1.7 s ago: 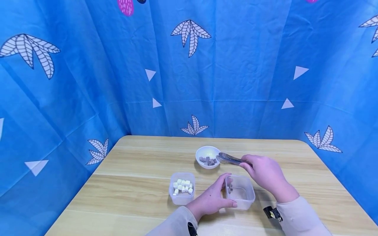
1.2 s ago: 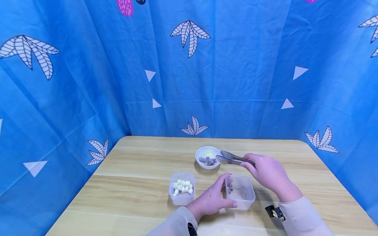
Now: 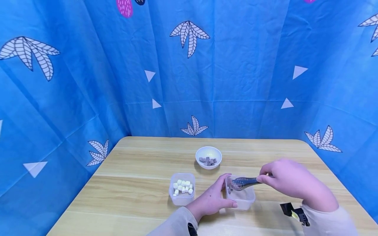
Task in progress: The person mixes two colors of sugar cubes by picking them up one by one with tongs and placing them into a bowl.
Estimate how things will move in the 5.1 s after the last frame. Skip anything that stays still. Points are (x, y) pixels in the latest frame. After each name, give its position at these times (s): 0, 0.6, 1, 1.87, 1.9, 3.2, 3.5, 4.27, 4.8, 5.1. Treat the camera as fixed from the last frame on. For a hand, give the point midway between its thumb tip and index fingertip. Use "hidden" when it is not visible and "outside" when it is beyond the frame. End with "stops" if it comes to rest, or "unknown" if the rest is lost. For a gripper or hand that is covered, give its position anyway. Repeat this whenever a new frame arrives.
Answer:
metal tongs: (247, 182) (242, 187) (244, 184) (238, 167) (237, 166) (235, 160) (239, 165) (248, 184) (244, 187) (244, 185)
brown sugar cube: (231, 187) (231, 187) (232, 186) (224, 166) (222, 164) hidden hidden hidden hidden hidden
right hand: (255, 182) (249, 187) (251, 185) (248, 170) (247, 169) (243, 165) (247, 168) (254, 185) (248, 189) (248, 187)

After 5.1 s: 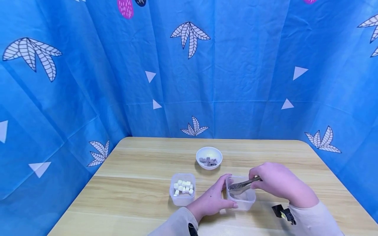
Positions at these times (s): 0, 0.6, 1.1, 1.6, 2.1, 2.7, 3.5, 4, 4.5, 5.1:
metal tongs: (245, 185) (246, 172) (235, 161) (231, 159) (232, 160) (236, 154) (226, 159) (208, 175) (191, 180) (189, 180)
brown sugar cube: (232, 190) (231, 174) (221, 158) (218, 155) hidden hidden hidden hidden hidden hidden
left hand: (233, 190) (234, 190) (233, 190) (233, 190) (233, 189) (230, 187) (184, 175) (175, 179) (177, 186) (177, 188)
right hand: (248, 187) (253, 174) (243, 165) (237, 164) (236, 165) (242, 160) (234, 164) (213, 175) (195, 181) (195, 182)

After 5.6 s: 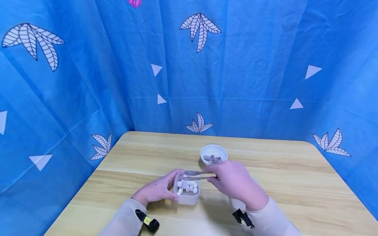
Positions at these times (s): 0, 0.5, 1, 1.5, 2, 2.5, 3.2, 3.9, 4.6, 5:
metal tongs: (200, 175) (219, 159) (227, 156) (225, 158) (215, 163) (206, 173) (198, 177) (194, 183) stops
right hand: (204, 178) (225, 162) (233, 159) (230, 161) (219, 166) (210, 174) (203, 178) (199, 185) stops

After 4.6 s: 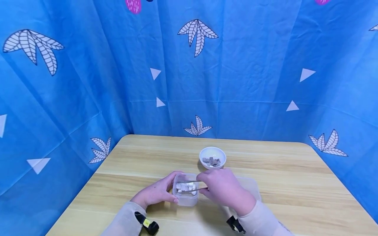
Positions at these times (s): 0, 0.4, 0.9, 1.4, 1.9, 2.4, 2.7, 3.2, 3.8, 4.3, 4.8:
metal tongs: (193, 186) (192, 184) (193, 183) (193, 180) (201, 171) (215, 157) (223, 155) (226, 160) (218, 162) (205, 176) (194, 182)
white sugar cube: hidden (183, 185) (181, 184) (180, 182) (185, 170) (200, 156) (208, 153) (211, 158) (214, 164) stops
right hand: (196, 188) (196, 186) (198, 187) (200, 184) (207, 174) (221, 162) (228, 160) (233, 163) (223, 164) (210, 175) (198, 184)

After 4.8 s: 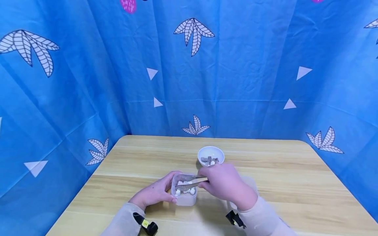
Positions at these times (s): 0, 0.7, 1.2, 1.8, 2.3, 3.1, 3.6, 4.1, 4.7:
metal tongs: (193, 182) (191, 183) (190, 182) (193, 180) (204, 167) (220, 157) (219, 157) (203, 169) (192, 183)
white sugar cube: hidden hidden (179, 186) (183, 182) (190, 167) (208, 157) hidden hidden hidden
right hand: (197, 184) (194, 183) (195, 184) (198, 183) (208, 169) (224, 160) (223, 161) (207, 171) (196, 186)

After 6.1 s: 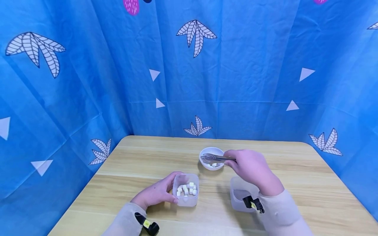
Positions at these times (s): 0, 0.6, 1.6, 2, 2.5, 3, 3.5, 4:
metal tongs: (217, 158) (224, 159) (202, 175) (195, 183) (192, 186) (195, 175) (211, 156) (219, 152)
white sugar cube: hidden hidden hidden (183, 188) (182, 189) (183, 177) (199, 156) (208, 151)
right hand: (222, 163) (227, 161) (205, 175) (200, 183) (196, 186) (200, 177) (217, 160) (224, 156)

